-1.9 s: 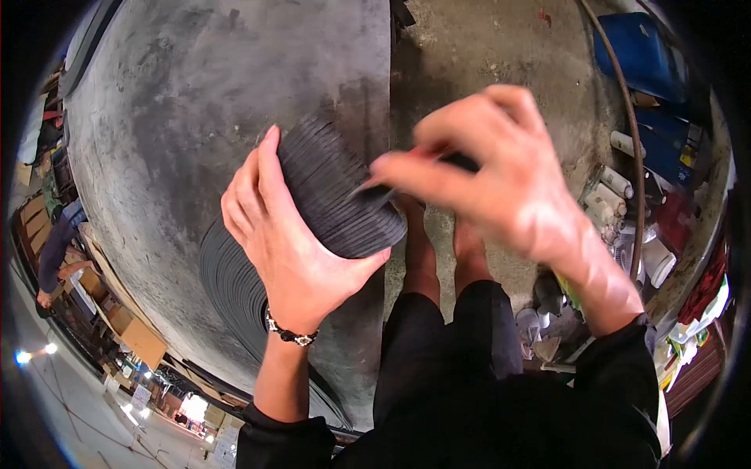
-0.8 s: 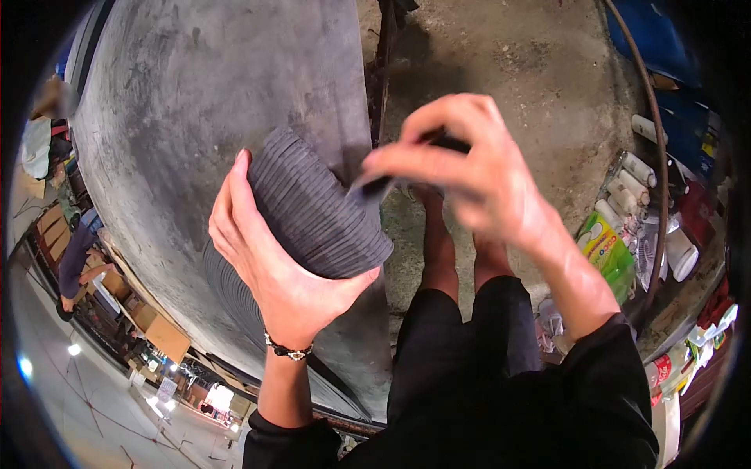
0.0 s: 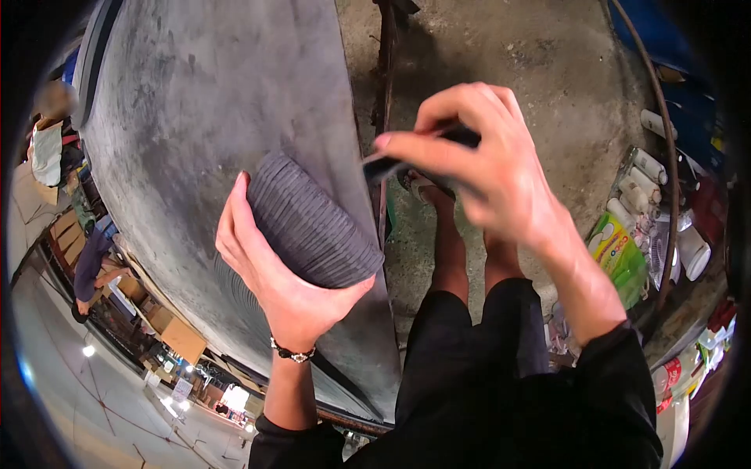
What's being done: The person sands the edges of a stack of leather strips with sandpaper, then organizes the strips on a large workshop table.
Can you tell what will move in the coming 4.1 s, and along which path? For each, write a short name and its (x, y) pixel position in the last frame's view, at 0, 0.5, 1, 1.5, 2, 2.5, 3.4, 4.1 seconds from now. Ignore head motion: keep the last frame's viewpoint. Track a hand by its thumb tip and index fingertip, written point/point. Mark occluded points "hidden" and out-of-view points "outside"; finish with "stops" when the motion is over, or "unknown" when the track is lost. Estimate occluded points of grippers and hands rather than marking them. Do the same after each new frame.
stack of black leather strips: (307, 225) (285, 208) (308, 224) (289, 215) (299, 221) (307, 224) (290, 213) (291, 212)
red sandpaper sheet with dark reverse side: (425, 152) (406, 179) (425, 145) (388, 201) (392, 195) (425, 169) (375, 226) (379, 221)
right hand: (441, 168)/(391, 144) (364, 272)/(310, 266) (440, 168)/(391, 149) (400, 224)/(346, 218) (402, 230)/(349, 228) (435, 179)/(388, 159) (393, 237)/(344, 232) (404, 245)/(346, 239)

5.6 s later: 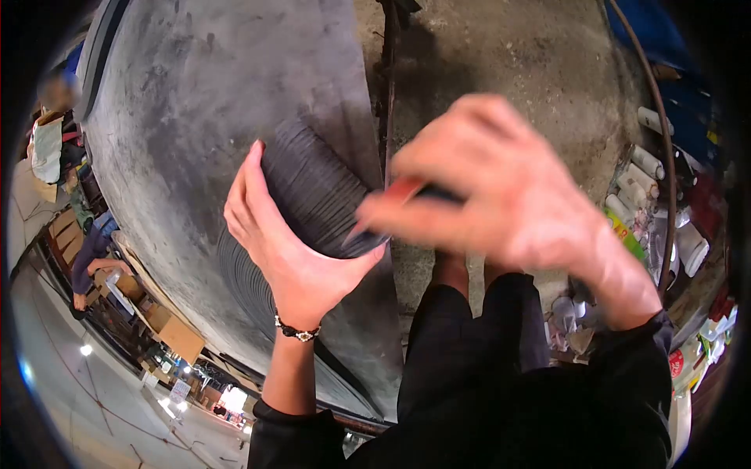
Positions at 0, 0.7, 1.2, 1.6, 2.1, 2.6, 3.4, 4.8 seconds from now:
stack of black leather strips: (312, 193) (317, 195) (320, 199) (321, 199) (277, 195) (257, 169) (220, 261) (215, 271)
red sandpaper sheet with dark reverse side: (417, 190) (433, 167) (490, 130) (450, 179) (497, 149) (228, 36) (223, 105) (230, 62)
left hand: (368, 227)/(257, 140) (367, 227)/(257, 141) (380, 228)/(260, 141) (380, 229)/(258, 142) (342, 208)/(205, 149) (327, 186)/(187, 142) (327, 178)/(198, 141) (351, 184)/(199, 135)
right hand: (438, 223)/(386, 208) (447, 196)/(403, 177) (489, 105)/(473, 75) (435, 180)/(426, 131) (508, 156)/(460, 85) (200, 96)/(229, 56) (219, 161)/(227, 115) outside/(176, 51)

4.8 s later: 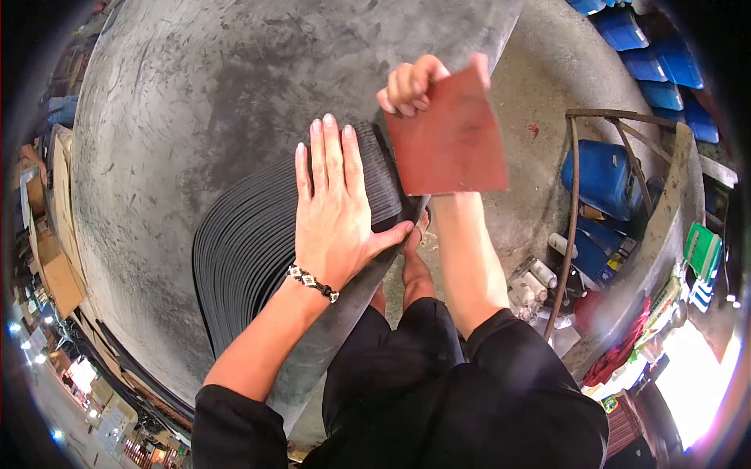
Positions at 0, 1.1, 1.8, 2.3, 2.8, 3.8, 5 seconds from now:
stack of black leather strips: (258, 232) (263, 227) (261, 226) (259, 228) (260, 224) (265, 223) (271, 222)
red sandpaper sheet with dark reverse side: (448, 138) (377, 124) (404, 114) (421, 105) (430, 125) (461, 142) (465, 188)
right hand: (475, 52)/(429, 94) (412, 53)/(348, 77) (412, 22)/(333, 54) (435, 19)/(336, 35) (454, 19)/(358, 46) (467, 46)/(390, 43) (470, 96)/(384, 73)

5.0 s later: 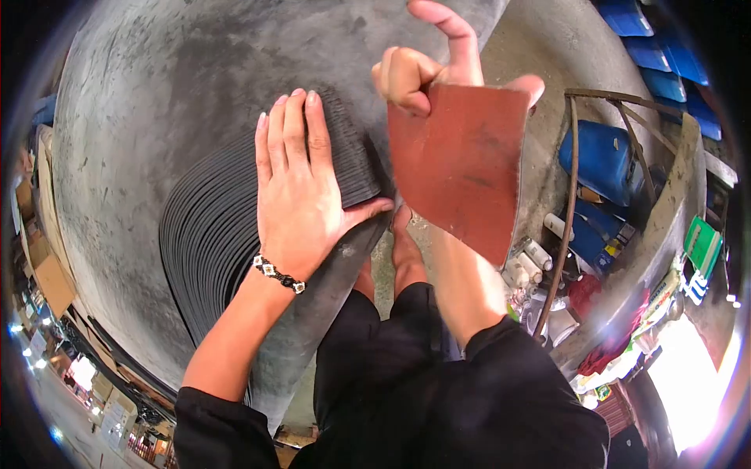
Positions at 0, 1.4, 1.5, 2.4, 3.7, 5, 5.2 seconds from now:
red sandpaper sheet with dark reverse side: (460, 164) (397, 166) (431, 152) (453, 136) (444, 84) (512, 210) (518, 209)
left hand: (375, 194)/(307, 92) (381, 200)/(313, 98) (380, 201)/(315, 96) (382, 197)/(314, 95) (383, 194)/(311, 95) (359, 189)/(313, 86) (363, 192)/(310, 85)
right hand: (467, 45)/(357, 26) (448, 48)/(334, 39) (460, 27)/(347, 33) (451, 9)/outside outside (482, 106)/(434, 101) (551, 143)/(487, 131)

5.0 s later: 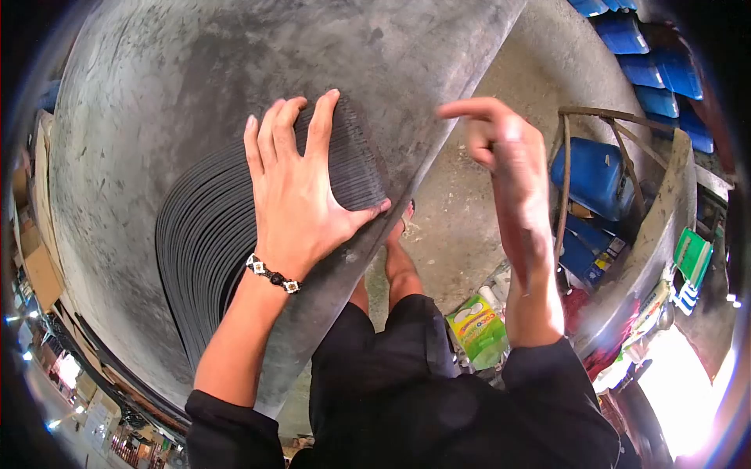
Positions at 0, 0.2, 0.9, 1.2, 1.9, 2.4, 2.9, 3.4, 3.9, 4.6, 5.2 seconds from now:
stack of black leather strips: (225, 213) (224, 216) (226, 216) (221, 211) (333, 161) (356, 197) (354, 198) (375, 219) (380, 234) stops
red sandpaper sheet with dark reverse side: (516, 217) (515, 220) (398, 109) (409, 91) (419, 109) (442, 102) (461, 108) (423, 258) (443, 220) (491, 208) (447, 236)
left hand: (365, 195)/(331, 89) (368, 198)/(328, 88) (375, 198)/(323, 94) (369, 197)/(322, 94) (351, 198)/(326, 94) (364, 238)/(358, 131) (359, 232)/(360, 128) (382, 265)/(386, 176) (377, 266)/(394, 171) (379, 257)/(407, 174) (381, 260)/(407, 176)
right hand: (494, 118)/(445, 112) (548, 157)/(488, 145) (375, 55)/(436, 17) (376, 64)/(453, 34) (396, 125)/(434, 64) (430, 151)/(448, 75) (432, 129)/(448, 83) (418, 277)/(408, 258) (438, 255)/(433, 227) (458, 246)/(454, 220) (444, 269)/(438, 245)

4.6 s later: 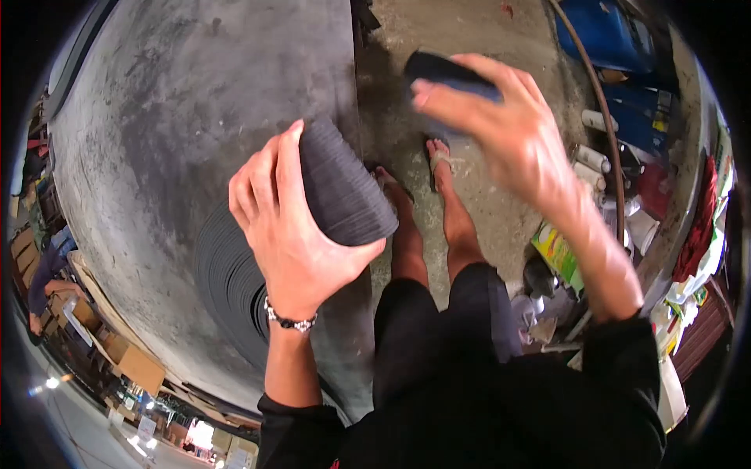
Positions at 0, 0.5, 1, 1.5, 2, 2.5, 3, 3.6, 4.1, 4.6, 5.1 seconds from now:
stack of black leather strips: (338, 188) (337, 195) (329, 187) (336, 192) (330, 188) (334, 191) (327, 188) (326, 187) (332, 191) (337, 193) (323, 185)
red sandpaper sheet with dark reverse side: (452, 89) (425, 155) (402, 232) (448, 127) (407, 225) (442, 152) (413, 210) (405, 211) (410, 168) (413, 157) (395, 208)
right hand: (441, 159)/(407, 130) (446, 197)/(416, 171) (437, 233)/(403, 216) (458, 162)/(438, 137) (429, 249)/(408, 235) (453, 204)/(426, 165) (425, 233)/(398, 219) (424, 238)/(390, 228) (431, 200)/(398, 172) (423, 180)/(394, 157) (416, 232)/(386, 209)

